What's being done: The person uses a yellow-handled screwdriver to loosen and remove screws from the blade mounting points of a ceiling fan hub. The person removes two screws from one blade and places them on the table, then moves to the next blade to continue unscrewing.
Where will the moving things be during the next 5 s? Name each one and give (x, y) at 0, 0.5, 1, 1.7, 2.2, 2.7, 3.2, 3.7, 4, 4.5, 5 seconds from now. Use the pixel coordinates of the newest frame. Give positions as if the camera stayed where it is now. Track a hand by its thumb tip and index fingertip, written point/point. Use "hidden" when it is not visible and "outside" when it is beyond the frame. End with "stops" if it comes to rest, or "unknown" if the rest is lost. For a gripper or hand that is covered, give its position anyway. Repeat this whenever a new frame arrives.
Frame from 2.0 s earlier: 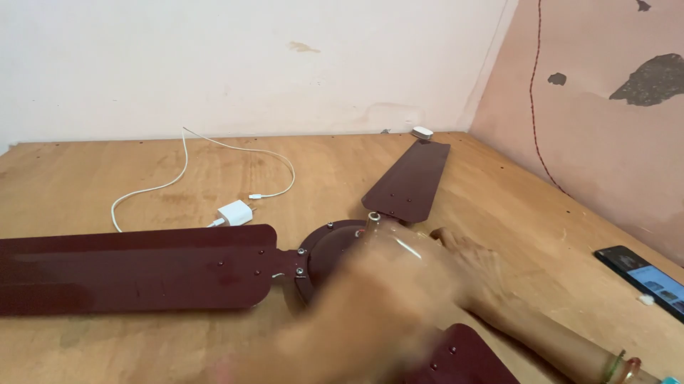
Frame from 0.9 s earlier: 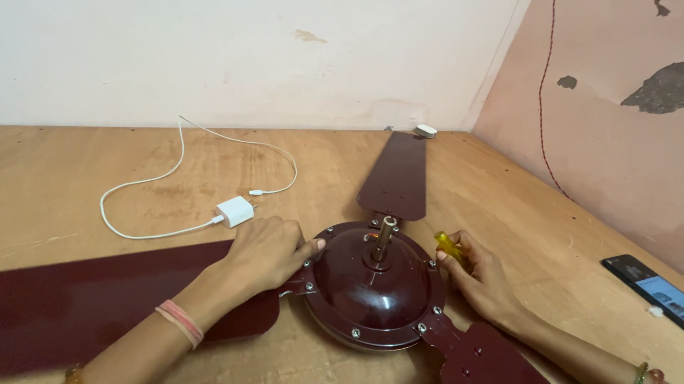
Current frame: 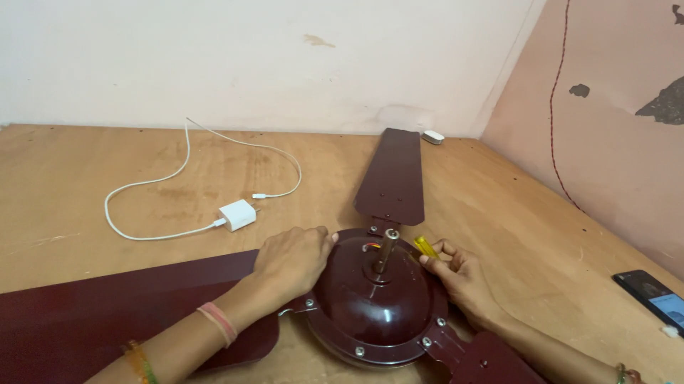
maroon ceiling fan: (374, 295) (378, 302) (375, 305) (382, 307) (372, 307) (363, 306) (366, 303) (373, 310) (372, 313) (371, 314) (369, 308)
yellow-handled screwdriver: (430, 252) (428, 252) (427, 256) (453, 252) (408, 204) (373, 199) (347, 231) (335, 231) (331, 232) (324, 238) (324, 233)
left hand: (334, 234)/(321, 248) (333, 242)/(319, 256) (333, 240)/(318, 256) (307, 251)/(280, 274) (303, 254)/(279, 274) (325, 254)/(297, 270) (325, 252)/(311, 263) (327, 258)/(317, 266) (324, 261)/(303, 279) (320, 261)/(303, 274) (278, 230)/(304, 214)
right hand: (425, 256)/(425, 256) (427, 260)/(429, 260) (425, 264)/(426, 262) (447, 252)/(443, 252) (385, 203)/(397, 212) (371, 178)/(359, 205) (334, 212)/(334, 237) (318, 218)/(324, 233) (321, 222)/(319, 219) (318, 234)/(317, 225) (322, 230)/(319, 204)

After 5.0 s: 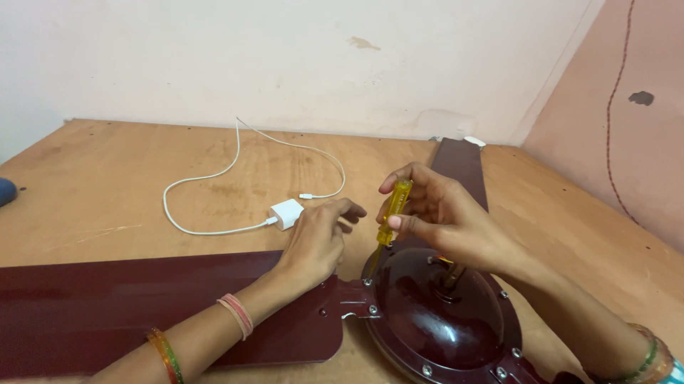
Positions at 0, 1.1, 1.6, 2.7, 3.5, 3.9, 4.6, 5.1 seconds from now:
left hand: (334, 224)/(361, 209) (382, 252)/(378, 254) (382, 244)/(383, 244) (382, 242)/(394, 243) (385, 244)/(390, 243) (388, 246)/(386, 243) (383, 239)/(392, 243) (382, 239)/(392, 248)
right hand: (387, 222)/(383, 196) (386, 215)/(382, 199) (387, 215)/(388, 212) (386, 220)/(399, 219) (386, 216)/(390, 211) (386, 215)/(384, 208) (392, 210)/(391, 185) (379, 204)/(385, 190)

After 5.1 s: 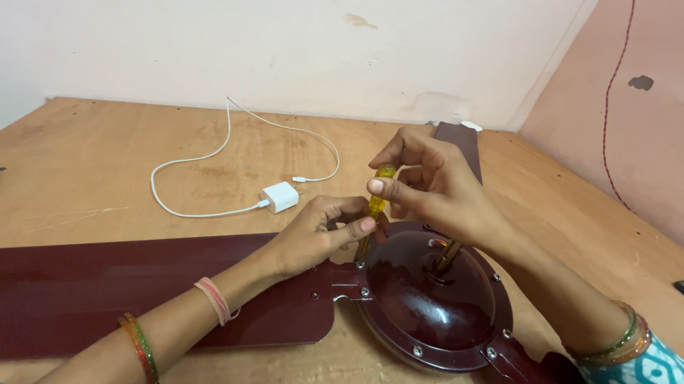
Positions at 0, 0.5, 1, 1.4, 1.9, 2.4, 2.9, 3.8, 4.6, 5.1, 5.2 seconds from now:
left hand: (375, 222)/(384, 232) (379, 230)/(380, 228) (379, 232)/(375, 226) (375, 220)/(383, 225) (376, 224)/(377, 224) (377, 223)/(379, 224) (373, 221)/(378, 223) (377, 225)/(373, 222) (379, 232)/(371, 226) (371, 219)/(380, 220) (371, 217)/(380, 221)
right hand: (372, 185)/(378, 172) (379, 189)/(376, 187) (376, 190)/(376, 185) (376, 191)/(375, 186) (379, 191)/(373, 182) (377, 201)/(373, 182) (377, 195)/(377, 181) (379, 194)/(378, 171) (381, 192)/(371, 159) stops

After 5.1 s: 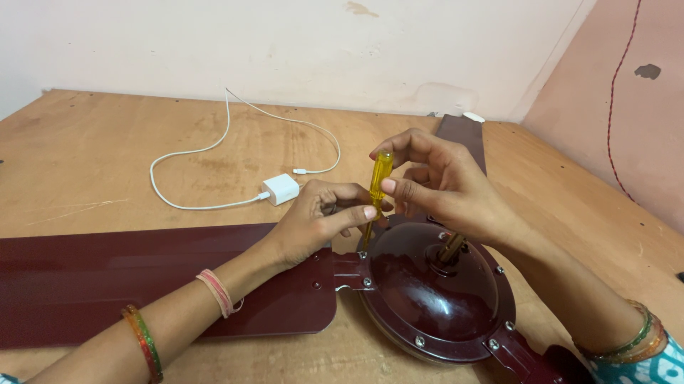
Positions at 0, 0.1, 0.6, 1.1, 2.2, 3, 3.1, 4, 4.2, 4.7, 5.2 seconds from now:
right hand: (385, 183)/(374, 158) (385, 183)/(374, 154) (385, 180)/(371, 168) (384, 184)/(369, 168) (385, 186)/(375, 170) (384, 187)/(374, 173) (384, 189)/(376, 177) (386, 187)/(376, 174) stops

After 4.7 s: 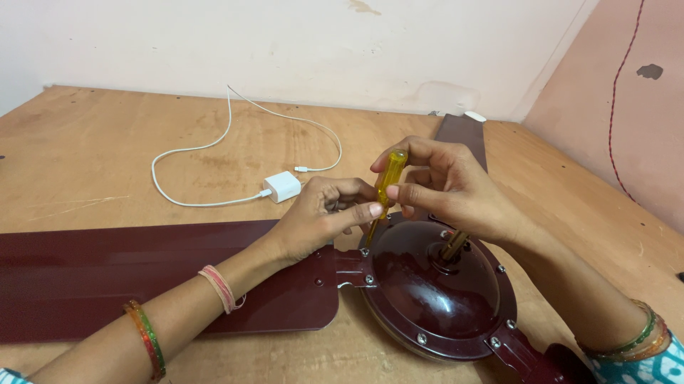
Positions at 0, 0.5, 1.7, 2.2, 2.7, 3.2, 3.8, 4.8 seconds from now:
right hand: (389, 191)/(378, 172) (389, 187)/(379, 167) (410, 156)/(384, 173) (419, 158)/(380, 169) (409, 155)/(377, 163) (417, 154)/(380, 162) (410, 155)/(379, 160) (404, 157)/(397, 152)

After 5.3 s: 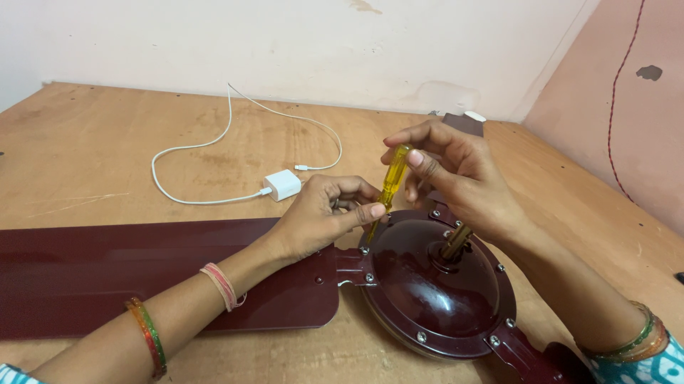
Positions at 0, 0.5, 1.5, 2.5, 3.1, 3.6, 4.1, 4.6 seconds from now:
left hand: (382, 210)/(385, 208) (384, 220)/(367, 211) (382, 226)/(389, 184) (386, 234)/(379, 200) (389, 213)/(383, 208) (382, 203)/(383, 211) (387, 217)/(373, 207) (383, 203)/(382, 205)
right hand: (410, 152)/(389, 145) (406, 153)/(387, 146) (404, 156)/(397, 137) (400, 164)/(392, 142) (395, 165)/(388, 146) (399, 167)/(381, 145) (392, 171)/(388, 156) (401, 167)/(383, 138)

